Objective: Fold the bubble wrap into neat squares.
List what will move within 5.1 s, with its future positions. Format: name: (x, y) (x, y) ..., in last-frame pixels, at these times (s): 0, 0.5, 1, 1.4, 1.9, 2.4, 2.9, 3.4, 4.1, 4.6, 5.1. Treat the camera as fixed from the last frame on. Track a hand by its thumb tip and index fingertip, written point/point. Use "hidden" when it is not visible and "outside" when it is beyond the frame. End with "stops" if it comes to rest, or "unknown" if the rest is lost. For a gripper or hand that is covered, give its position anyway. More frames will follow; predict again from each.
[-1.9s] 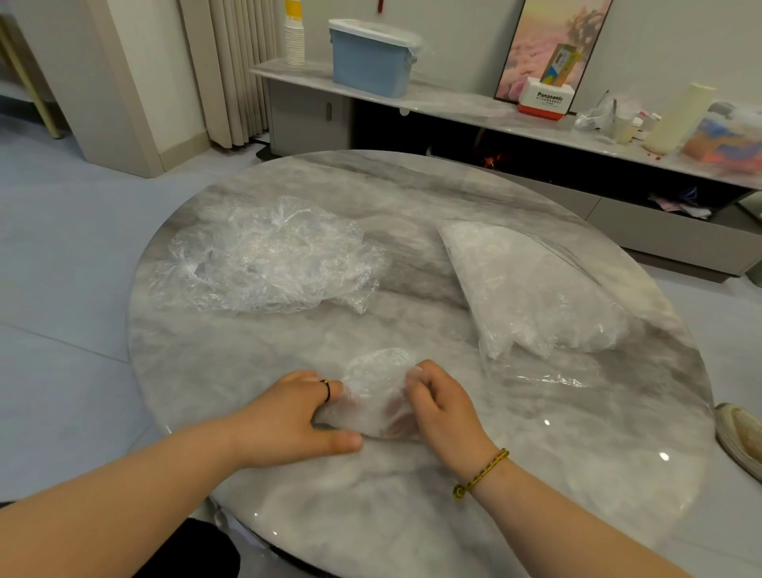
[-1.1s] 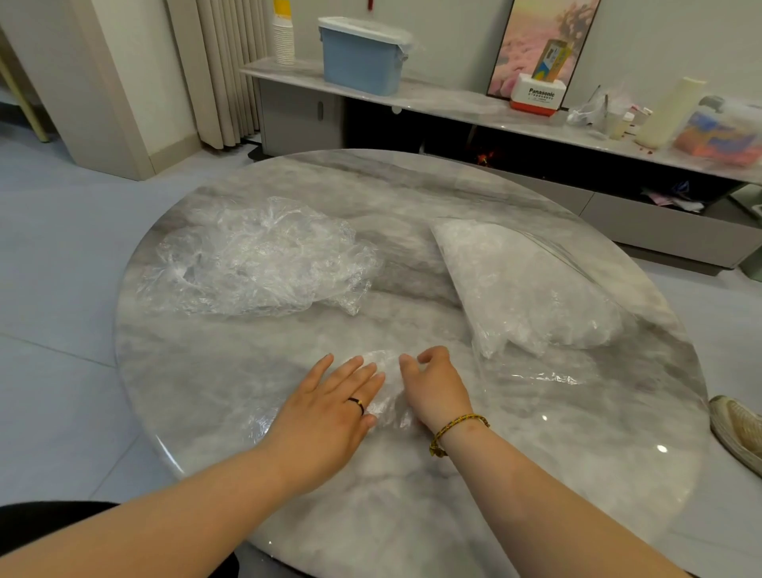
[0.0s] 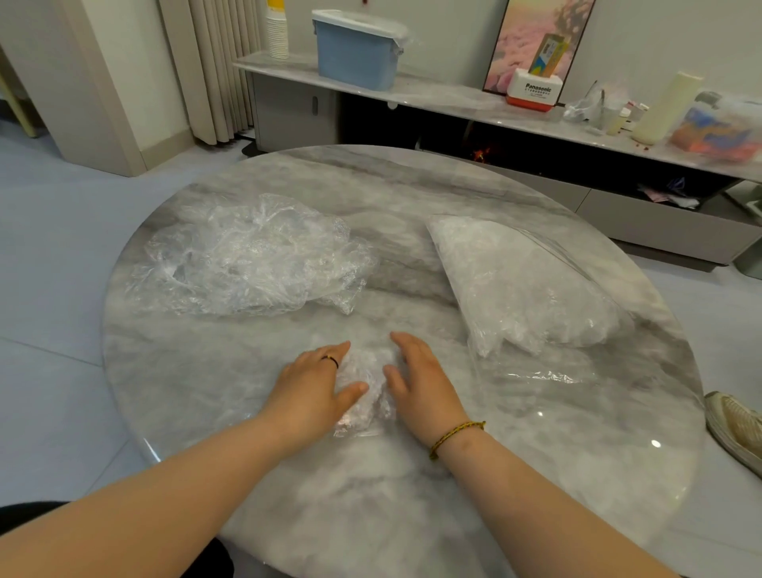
clear elastic plastic cover: (366, 393) (371, 398) (434, 361) (566, 354) (519, 327) (504, 278) (495, 253) (453, 228) hidden hidden hidden
left hand: (369, 374)/(348, 329) (365, 384)/(355, 380) (399, 314)/(407, 321) (503, 420)/(509, 378) (489, 399)/(471, 338) (481, 391)/(465, 332) (477, 383)/(467, 325) (459, 362)/(447, 308) (436, 356)/(455, 347) (284, 335)/(275, 291) (224, 325)/(195, 269)
right hand: (385, 361)/(388, 327) (398, 349)/(413, 333) (459, 341)/(466, 352) (597, 349)/(605, 356) (549, 322)/(573, 328) (522, 283)/(522, 262) (495, 262)/(493, 254) (462, 237)/(460, 225) (502, 278)/(487, 271) (314, 307)/(311, 284) (286, 332)/(275, 310)

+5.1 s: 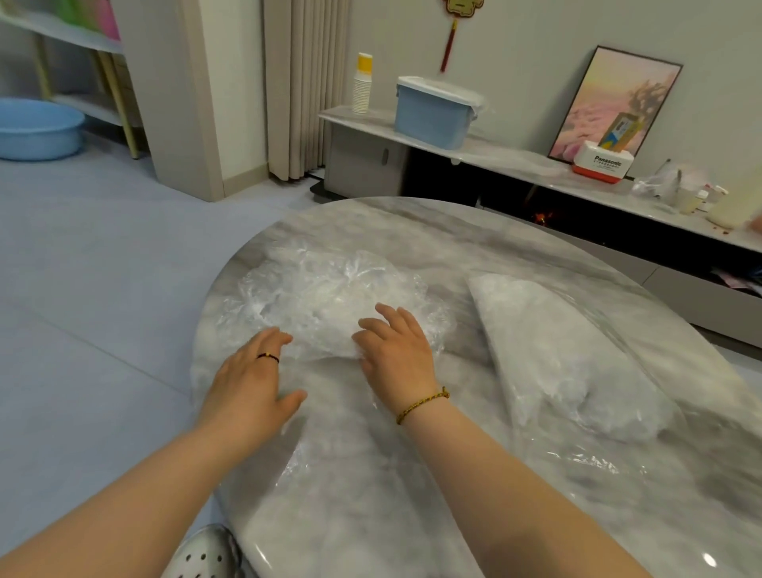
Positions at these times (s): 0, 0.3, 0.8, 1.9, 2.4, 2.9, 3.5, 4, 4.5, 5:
clear elastic plastic cover: (357, 312) (369, 389) (411, 469) (426, 488) (430, 480) (430, 474) (400, 481) (428, 477) stops
left hand: (309, 377)/(290, 316) (316, 444)/(325, 338) (331, 507)/(350, 527) (421, 460)/(425, 439) (445, 520)/(432, 419) (433, 503)/(436, 417) (380, 450)/(372, 461) (431, 464)/(405, 483) (407, 471)/(399, 417) (402, 469)/(420, 437)
right hand: (361, 390)/(357, 368) (389, 436)/(378, 427) (479, 553)/(441, 517) (478, 467)/(472, 441) (451, 459)/(443, 438) (448, 457)/(428, 466) outside/(372, 547) (454, 460)/(455, 483) (456, 444)/(462, 426) (434, 478)/(426, 441)

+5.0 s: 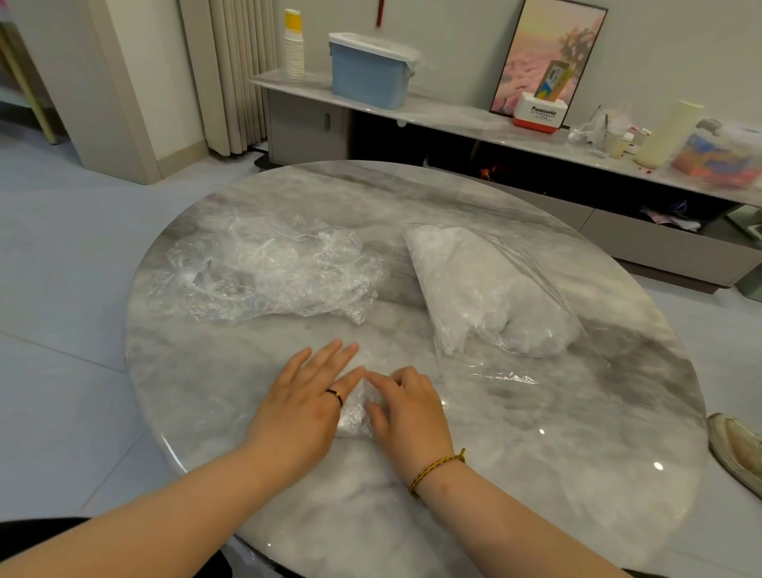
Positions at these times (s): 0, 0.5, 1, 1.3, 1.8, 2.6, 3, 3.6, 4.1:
clear elastic plastic cover: (355, 403) (346, 393) (346, 392) (345, 388) (359, 383) (486, 322) (447, 283) (462, 258) hidden
left hand: (332, 398)/(353, 372) (335, 405)/(340, 337) (341, 402)/(347, 336) (340, 379)/(321, 335) (357, 376)/(347, 371) (475, 369)/(474, 325) (417, 351)/(433, 327) (422, 353)/(438, 316) (440, 350)/(442, 306)
right hand: (366, 403)/(358, 375) (357, 386)/(351, 345) (350, 404)/(343, 410) (362, 379)/(369, 334) (360, 367)/(367, 370) (505, 321)/(509, 319) (448, 277)/(445, 274) (468, 266)/(482, 255) (507, 273)/(499, 262)

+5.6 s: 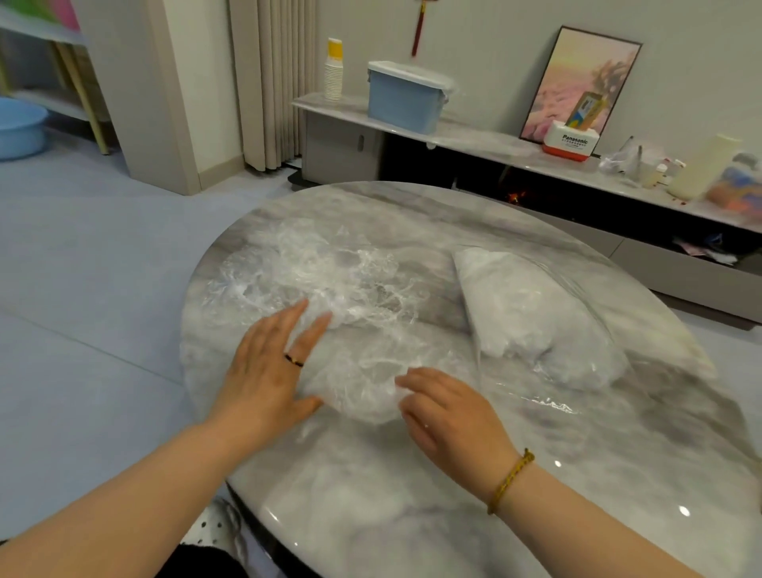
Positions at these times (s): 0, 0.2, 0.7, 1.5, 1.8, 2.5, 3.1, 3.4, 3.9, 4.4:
clear elastic plastic cover: (371, 375) (383, 424) (391, 424) (396, 465) (399, 437) (397, 421) (411, 434) (406, 443) (412, 455) (414, 452)
left hand: (315, 418)/(327, 316) (316, 486)/(332, 471) (318, 468)/(337, 468) (374, 404)/(374, 385) (349, 379)/(352, 382) (399, 508)/(384, 439) (361, 410)/(360, 428) (366, 404)/(361, 367) (406, 450)/(375, 467) (426, 485)/(407, 396)
right hand: (404, 392)/(398, 401) (418, 458)/(415, 469) (451, 481)/(457, 489) (434, 422)/(463, 413) (483, 422)/(475, 420) (442, 435)/(430, 438) (464, 408)/(468, 430) (465, 419)/(460, 416) (433, 420)/(412, 439) (429, 427)/(408, 438)

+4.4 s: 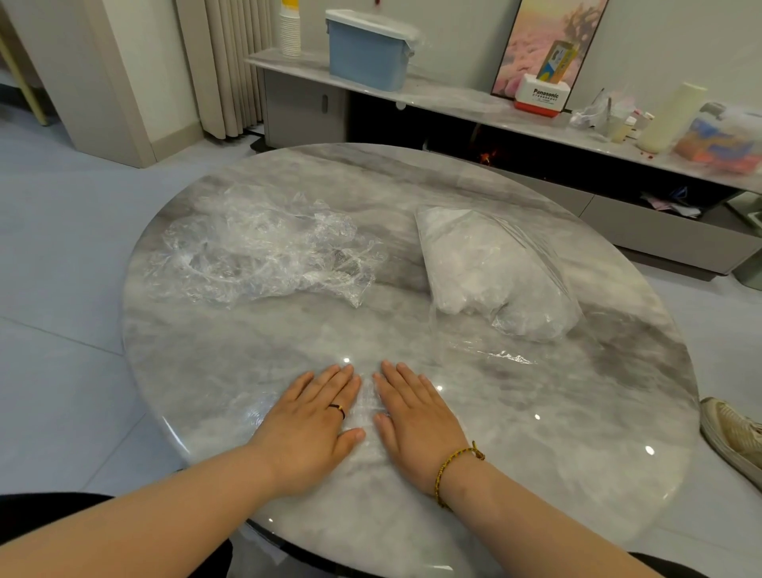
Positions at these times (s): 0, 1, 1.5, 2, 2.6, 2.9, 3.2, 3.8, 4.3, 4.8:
clear elastic plastic cover: (366, 409) (368, 399) (367, 400) (351, 397) (353, 396) (353, 396) (358, 397) (398, 345) (480, 338) (480, 284)
left hand: (367, 436)/(361, 356) (302, 391)/(337, 390) (358, 423)/(349, 367) (352, 398)/(354, 337) (352, 380)/(340, 403) (344, 398)/(361, 335) (361, 379)/(338, 336) (383, 339)/(374, 329) (447, 317)/(450, 311) (454, 341)/(444, 293)
right hand: (379, 383)/(366, 397) (341, 449)/(336, 452) (393, 397)/(393, 392) (361, 387)/(354, 354) (353, 401)/(355, 391) (354, 403)/(360, 388) (369, 372)/(371, 347) (412, 338)/(441, 314) (500, 321)/(501, 319) (490, 279)/(488, 275)

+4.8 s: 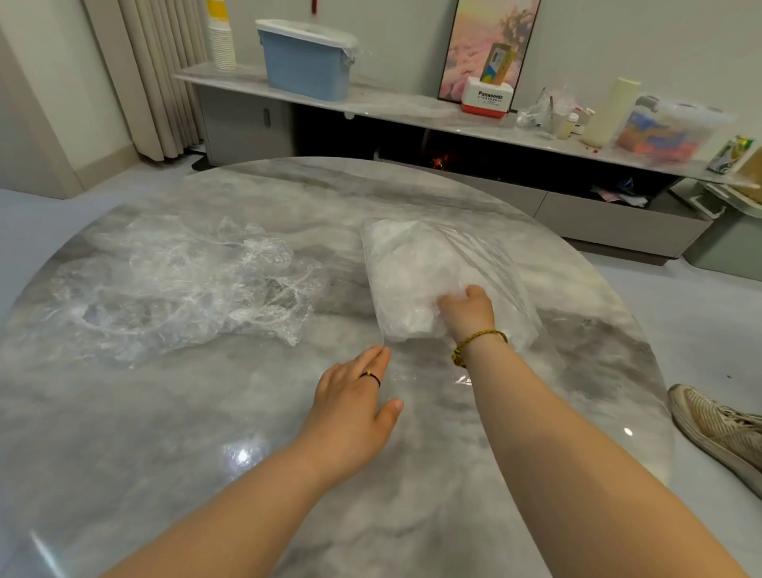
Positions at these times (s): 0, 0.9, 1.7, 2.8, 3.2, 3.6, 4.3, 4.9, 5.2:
clear elastic plastic cover: hidden hidden (269, 301) (268, 432) (285, 440) (295, 477) (298, 480) (310, 471) (295, 458)
left hand: (402, 378)/(387, 321) (417, 384)/(405, 318) (218, 389)/(219, 336) outside/(275, 514) (251, 447)/(269, 465) (229, 382)/(256, 398) (237, 446)/(262, 409) (245, 500)/(258, 496) (203, 428)/(228, 415)
right hand: (441, 297)/(438, 293) (443, 286)/(455, 263) (337, 330)/(317, 298) (277, 535)/(280, 491) (326, 453)/(330, 459) (362, 392)/(356, 402) (322, 510)/(318, 472) (355, 524)/(332, 484) (362, 514)/(332, 473)

